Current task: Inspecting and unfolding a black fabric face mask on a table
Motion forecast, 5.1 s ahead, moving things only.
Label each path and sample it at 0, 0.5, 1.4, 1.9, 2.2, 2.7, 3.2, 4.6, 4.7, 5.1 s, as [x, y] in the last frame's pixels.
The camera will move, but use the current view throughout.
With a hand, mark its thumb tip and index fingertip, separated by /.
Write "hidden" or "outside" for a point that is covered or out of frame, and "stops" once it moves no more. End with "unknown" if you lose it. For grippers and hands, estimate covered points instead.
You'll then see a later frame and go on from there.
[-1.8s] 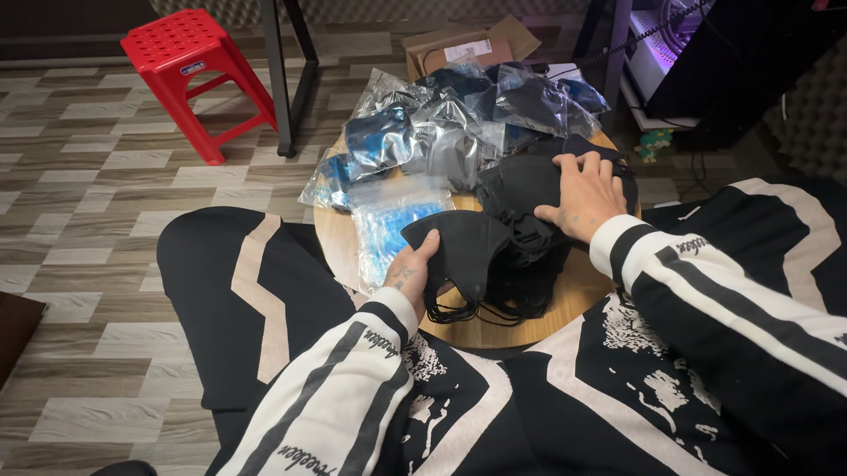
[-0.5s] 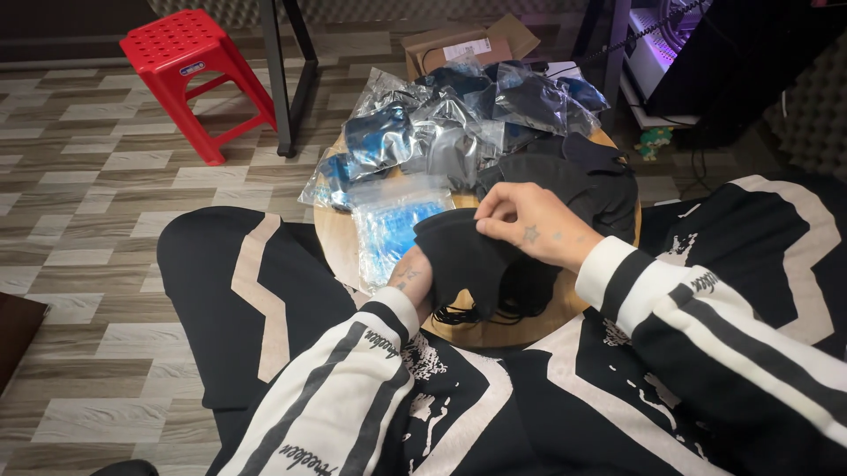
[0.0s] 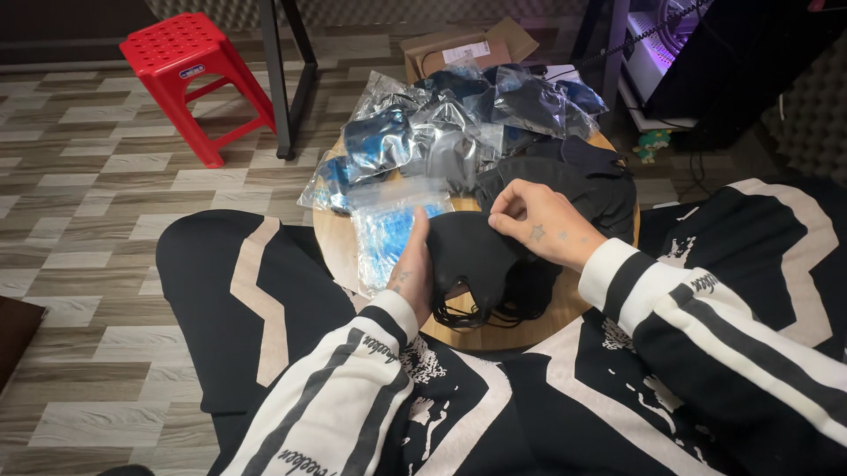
black fabric face mask: [470, 247] [470, 244] [469, 245] [453, 240] [463, 242] [463, 245] [463, 243] hidden hidden hidden
black fabric face mask: hidden hidden hidden [528, 185] [528, 185] [533, 183] [536, 185] [469, 244] stops
left hand: [425, 201]/[457, 224] [427, 205]/[441, 221] [453, 215]/[458, 227] [427, 224]/[428, 235] [437, 226]/[439, 237] [440, 228]/[442, 239] [438, 229]/[441, 243] [452, 218]/[453, 229] [460, 210]/[461, 228] [446, 212]/[445, 233]
right hand: [491, 221]/[493, 216] [494, 219]/[489, 227] [487, 201]/[485, 214] [547, 208]/[557, 177] [551, 215]/[568, 167] [551, 210]/[580, 163] [575, 171]/[577, 163] [500, 219]/[505, 217] [502, 219]/[505, 219] [495, 222]/[500, 217]

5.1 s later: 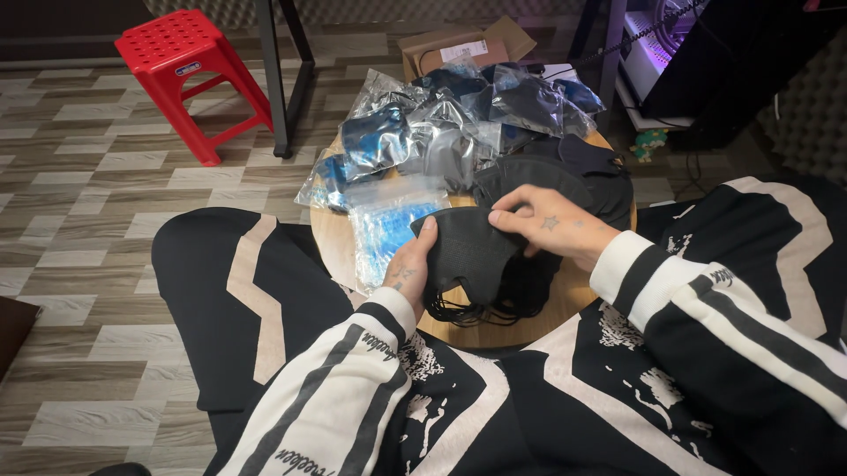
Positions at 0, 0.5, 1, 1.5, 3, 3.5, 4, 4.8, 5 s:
black fabric face mask: hidden hidden hidden [519, 185] [533, 173] [463, 246] [466, 247] [464, 234] [460, 236]
left hand: [442, 210]/[442, 231] [409, 198]/[436, 189] [435, 201]/[451, 215] [422, 223]/[420, 240] [426, 220]/[423, 235] [432, 216]/[426, 230] [454, 216]/[456, 227] [402, 196]/[436, 194] [402, 197]/[433, 189]
right hand: [492, 220]/[497, 215] [490, 211]/[485, 230] [482, 212]/[479, 224] [529, 203]/[530, 190] [567, 154]/[560, 150] [476, 216]/[460, 214] [479, 219]/[480, 210] [486, 209]/[480, 226] [479, 208]/[471, 228]

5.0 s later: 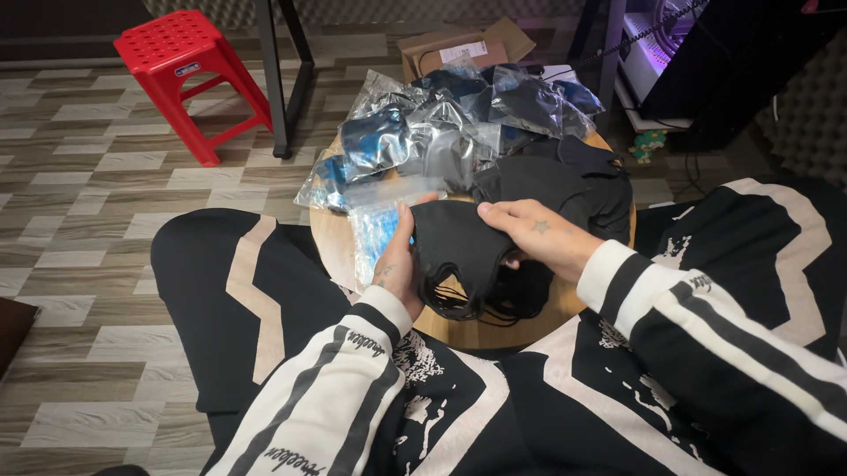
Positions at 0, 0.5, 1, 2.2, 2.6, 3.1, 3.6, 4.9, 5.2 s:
stack of black face masks: [459, 242] [466, 242] [449, 237] [447, 235] [434, 234] [457, 248] [465, 245] [464, 233] [465, 229]
black fabric face mask: hidden hidden [524, 185] [536, 167] [484, 207] [467, 232] [470, 239] [466, 227] [467, 224]
left hand: [404, 198]/[435, 191] [446, 218]/[457, 235] [423, 228]/[425, 239] [424, 225]/[426, 235] [419, 219]/[423, 225] [448, 222]/[451, 223] [441, 209]/[446, 229] [409, 197]/[439, 188] [406, 192]/[444, 190]
right hand: [481, 210]/[472, 230] [487, 202]/[484, 218] [552, 196]/[557, 179] [567, 141]/[561, 135] [516, 164]/[502, 164] [491, 208]/[493, 200] [495, 215]/[498, 205] [490, 188]/[479, 195] [492, 191]/[483, 187]

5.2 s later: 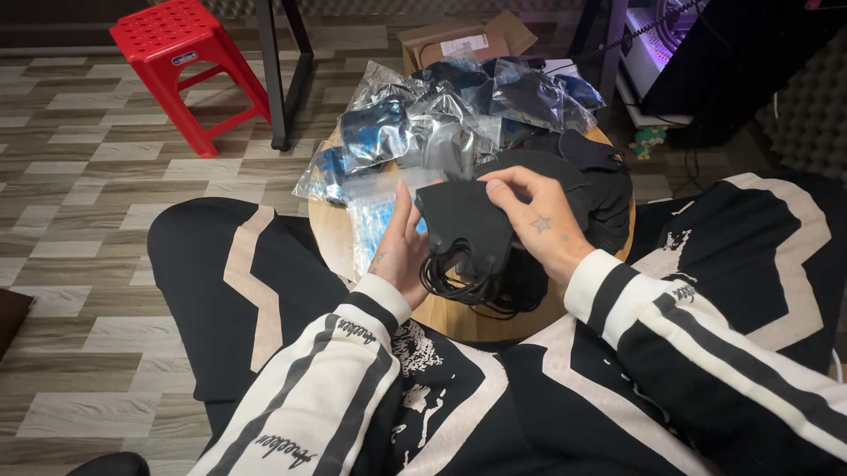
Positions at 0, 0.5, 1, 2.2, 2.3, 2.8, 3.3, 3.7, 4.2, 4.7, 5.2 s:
stack of black face masks: [463, 222] [462, 228] [457, 205] [530, 194] [530, 196] [527, 199] [510, 172] [510, 181] [492, 220] [474, 234] [483, 186]
black fabric face mask: [466, 217] [464, 224] [458, 201] [530, 189] [530, 190] [527, 194] [510, 168] [507, 177] hidden hidden hidden
clear plastic bag: [383, 218] [383, 218] [383, 218] [403, 225] [403, 225] [405, 218] [419, 206] [449, 208] [479, 218] [485, 218] [473, 177]
left hand: [405, 184]/[443, 183] [449, 214]/[452, 223] [443, 201]/[443, 208] [365, 222]/[352, 223] [368, 227]/[362, 213] [391, 213]/[382, 204] [414, 210]/[406, 200] [451, 216]/[438, 202] [473, 205]/[459, 194] [492, 196]/[484, 174] [447, 179]/[434, 168]
right hand: [492, 184]/[482, 181] [480, 196]/[478, 183] [465, 195]/[475, 188] [539, 180]/[545, 182] [540, 180]/[546, 182] [535, 183]/[548, 182] [517, 159]/[517, 155] [505, 167]/[511, 163] [495, 201]/[499, 184] [500, 221]/[492, 217] [517, 184]/[519, 186]

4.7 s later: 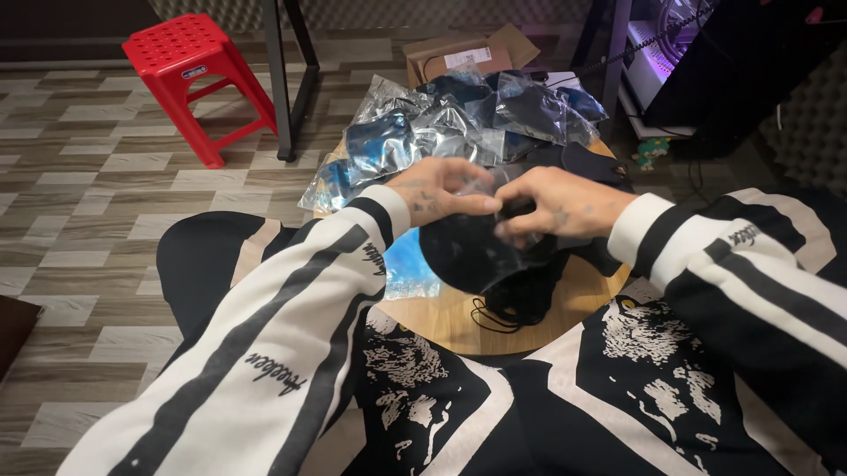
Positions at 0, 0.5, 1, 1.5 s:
stack of black face masks: [476, 246] [486, 198] [459, 192] [475, 173]
clear plastic bag: [487, 233] [475, 193] [463, 183] [463, 160]
left hand: [495, 208]/[486, 187] [450, 192]/[437, 180] [449, 186]/[436, 177] [440, 172]/[434, 168]
right hand: [503, 233]/[494, 228] [519, 197]/[521, 198] [513, 193]/[517, 186] [491, 235]/[484, 221]

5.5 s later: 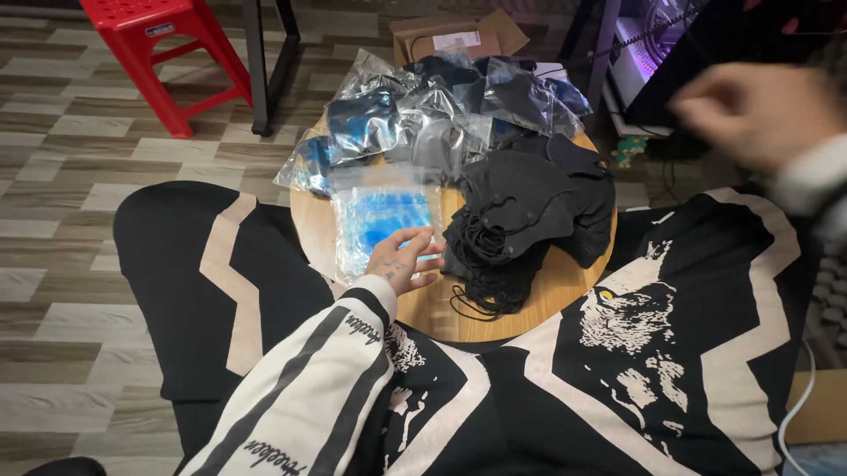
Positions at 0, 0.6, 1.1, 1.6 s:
black fabric face mask: [521, 182] [521, 182] [523, 172] [460, 196]
left hand: [431, 229]/[431, 231] [432, 240]/[432, 238] [442, 196]/[445, 202] [429, 184]/[435, 187]
right hand: [687, 98]/[681, 99] [507, 215]/[534, 158] [555, 144]/[530, 120] [458, 231]/[443, 193]

